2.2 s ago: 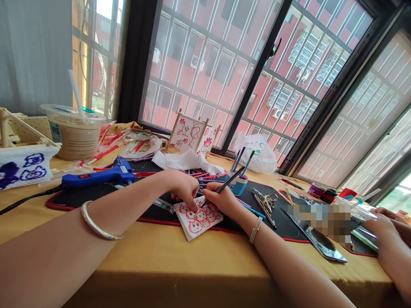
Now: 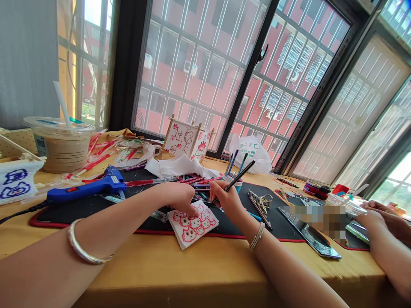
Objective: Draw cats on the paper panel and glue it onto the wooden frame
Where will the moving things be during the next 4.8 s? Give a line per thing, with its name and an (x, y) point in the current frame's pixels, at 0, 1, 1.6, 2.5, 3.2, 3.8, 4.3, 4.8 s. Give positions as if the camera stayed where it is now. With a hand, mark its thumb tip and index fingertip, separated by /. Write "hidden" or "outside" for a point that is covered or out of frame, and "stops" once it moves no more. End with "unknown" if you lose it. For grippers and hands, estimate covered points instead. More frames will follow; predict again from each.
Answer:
black marker pen: (234, 181) (216, 187) (218, 186) (221, 182) (216, 188) (214, 189) (216, 186) (216, 186)
right hand: (207, 183)/(213, 198) (196, 193)/(204, 202) (198, 191)/(206, 201) (202, 187)/(209, 198) (195, 196)/(203, 205) (195, 196)/(205, 205) (200, 193)/(209, 203) (200, 193)/(208, 202)

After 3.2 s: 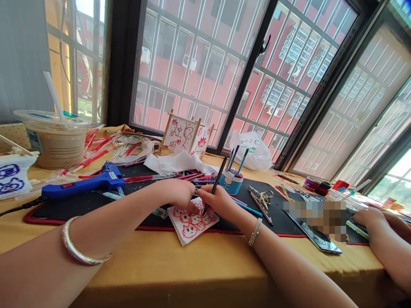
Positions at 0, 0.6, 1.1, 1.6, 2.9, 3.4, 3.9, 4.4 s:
black marker pen: (216, 184) (214, 185) (216, 182) (216, 182) (216, 182) (215, 182) (245, 175) (239, 186)
left hand: (201, 213)/(187, 207) (200, 212)/(186, 208) (206, 212)/(186, 207) (205, 213)/(188, 206) (212, 213)/(191, 207) (210, 212)/(190, 207) (200, 205)/(197, 204) (187, 203)/(197, 202)
right hand: (195, 191)/(203, 201) (195, 192)/(205, 201) (200, 189)/(209, 199) (200, 189)/(208, 198) (201, 189)/(209, 198) (201, 189)/(210, 197) (221, 168)/(223, 183) (206, 181)/(209, 191)

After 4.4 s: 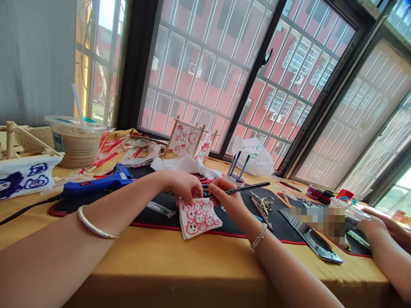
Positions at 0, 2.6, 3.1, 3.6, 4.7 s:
white paper panel with red cat drawings: (198, 217) (197, 221) hidden hidden (205, 187)
black marker pen: (240, 190) (225, 195) (224, 193) (232, 189) (221, 197)
left hand: (191, 205)/(200, 204) (191, 221)/(206, 210) unknown
right hand: (209, 184)/(212, 194) (196, 205)/(208, 211) (200, 211)/(211, 214) (208, 190)/(213, 198) (211, 176)/(209, 180)

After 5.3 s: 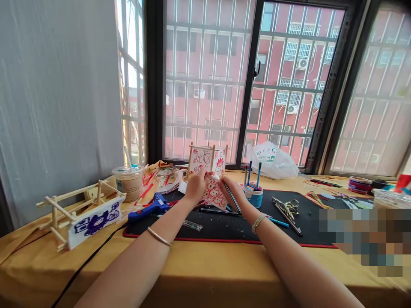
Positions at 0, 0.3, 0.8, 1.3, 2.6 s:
white paper panel with red cat drawings: (214, 193) (216, 194) (226, 214) (220, 229) (216, 230)
black marker pen: (232, 197) (231, 201) (243, 187) (236, 187) (226, 192)
left hand: (212, 172)/(209, 178) (215, 174)/(211, 179) (220, 196)/(211, 205) (265, 271)/(237, 254) (256, 263)/(257, 253)
right hand: (219, 183)/(218, 186) (220, 183)/(219, 187) (221, 194)/(223, 199) (213, 187)/(210, 199) (206, 201)/(213, 209)

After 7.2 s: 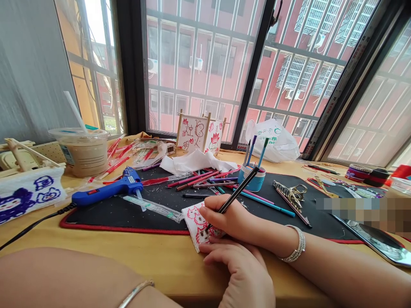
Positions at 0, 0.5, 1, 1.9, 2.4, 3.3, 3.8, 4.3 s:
black marker pen: (235, 195) (235, 195) (235, 195) (254, 207) (243, 199) (240, 201) stops
left hand: (250, 262)/(241, 243) (249, 259)/(233, 241) (250, 258)/(234, 241) (250, 258)/(242, 239) (251, 258)/(238, 245) (250, 262)/(228, 245) unknown

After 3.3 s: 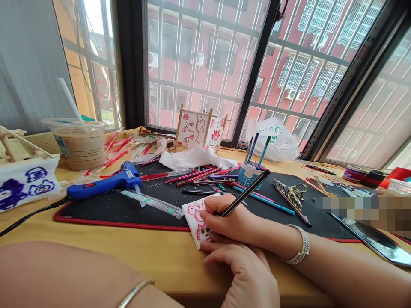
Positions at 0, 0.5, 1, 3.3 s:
black marker pen: (241, 198) (241, 199) (241, 200) (236, 206)
right hand: (200, 215)/(218, 220) (201, 215)/(217, 222) (202, 214)/(218, 221) (203, 201)/(212, 212)

